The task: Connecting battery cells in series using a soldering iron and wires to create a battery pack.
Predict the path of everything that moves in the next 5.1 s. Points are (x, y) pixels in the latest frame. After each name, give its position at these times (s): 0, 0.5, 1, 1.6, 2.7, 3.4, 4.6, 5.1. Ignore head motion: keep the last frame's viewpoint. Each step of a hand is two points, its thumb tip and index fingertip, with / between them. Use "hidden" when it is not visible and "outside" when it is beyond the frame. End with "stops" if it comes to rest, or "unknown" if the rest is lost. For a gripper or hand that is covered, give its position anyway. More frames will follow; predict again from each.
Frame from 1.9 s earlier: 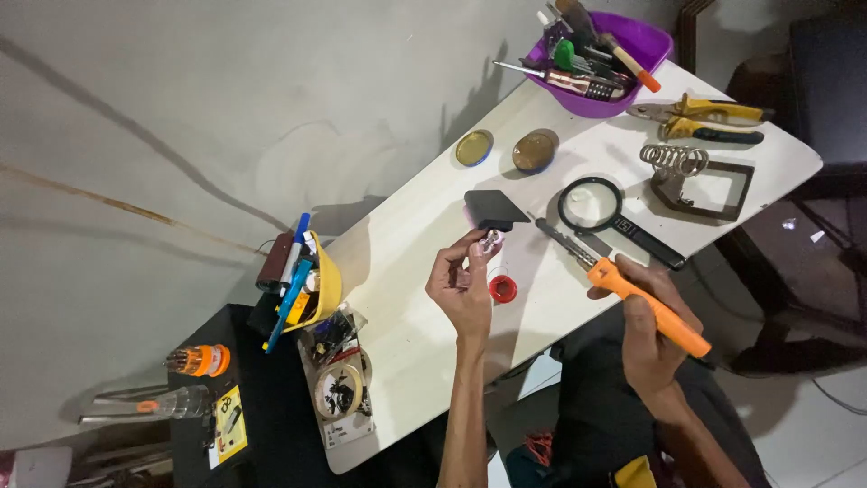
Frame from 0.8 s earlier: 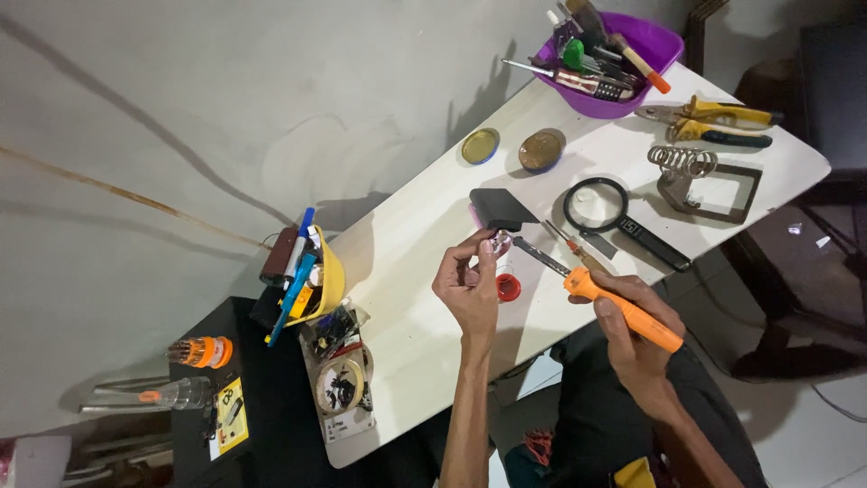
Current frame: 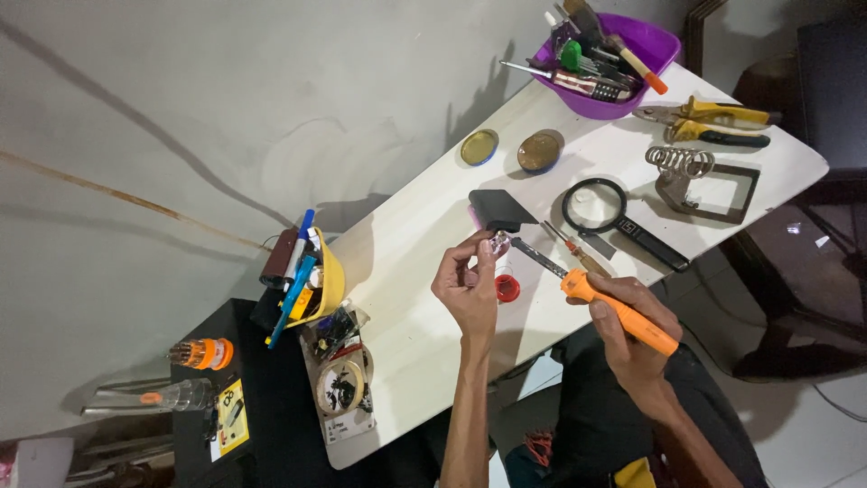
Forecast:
orange-handled soldering iron: (595, 298) (584, 313) (578, 314) (578, 315) (578, 314) (583, 315) (595, 315) (599, 313)
left hand: (487, 246)/(488, 246) (490, 246)/(491, 247) (488, 244)/(490, 247) (490, 243)/(491, 244) (487, 243)/(490, 247) (485, 242)/(490, 246) (497, 242)/(501, 244) (504, 242)/(508, 246)
right hand: (595, 295)/(596, 276) (567, 322)/(575, 292) (565, 323)/(567, 300) (565, 322)/(569, 302) (572, 325)/(575, 300) (576, 325)/(580, 297) (586, 326)/(592, 298) (590, 325)/(598, 295)

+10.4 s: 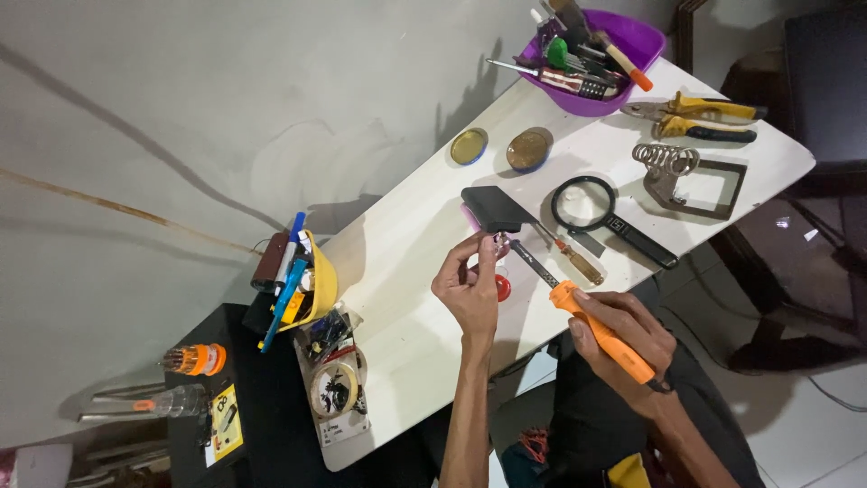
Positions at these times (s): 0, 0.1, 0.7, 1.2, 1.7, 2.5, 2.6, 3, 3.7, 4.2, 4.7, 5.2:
orange-handled soldering iron: (583, 313) (582, 313) (581, 312) (586, 314) (586, 314) (595, 300) (598, 296) (602, 283) (580, 313) (600, 288) (602, 279) (603, 281)
right hand: (577, 321)/(579, 294) (573, 324)/(577, 296) (573, 325)/(576, 295) (579, 323)/(581, 298) (578, 323)/(582, 298) (593, 303)/(594, 283) (600, 299)/(594, 279) (609, 280)/(598, 262) (568, 325)/(571, 296) (592, 287)/(588, 269) (609, 274)/(598, 256) (608, 280)/(601, 256)

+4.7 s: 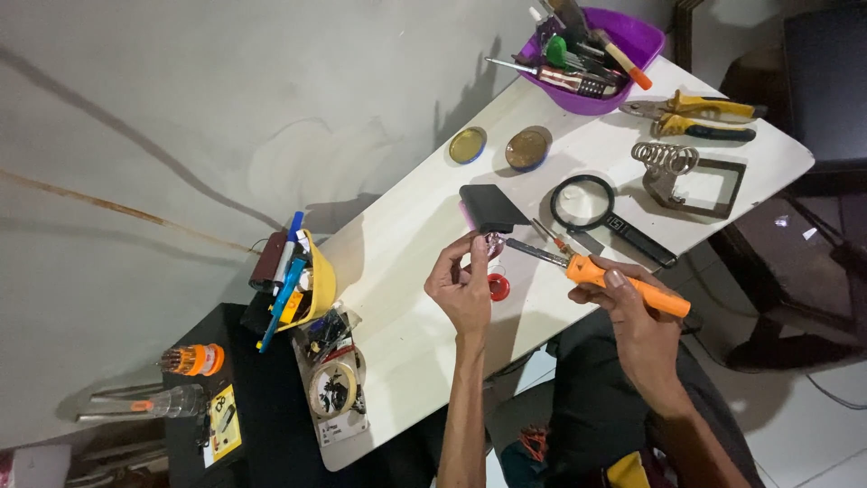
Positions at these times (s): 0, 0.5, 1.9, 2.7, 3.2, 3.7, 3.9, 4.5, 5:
orange-handled soldering iron: (601, 278) (602, 280) (598, 289) (591, 296) (591, 298) (590, 299) (588, 298) (581, 308) (579, 308)
right hand: (608, 272)/(597, 254) (607, 278)/(600, 255) (585, 288)/(585, 270) (592, 299)/(590, 277) (591, 300)/(592, 278) (590, 301)/(590, 279) (584, 295)/(584, 279) (571, 313)/(577, 290) (572, 313)/(575, 291)

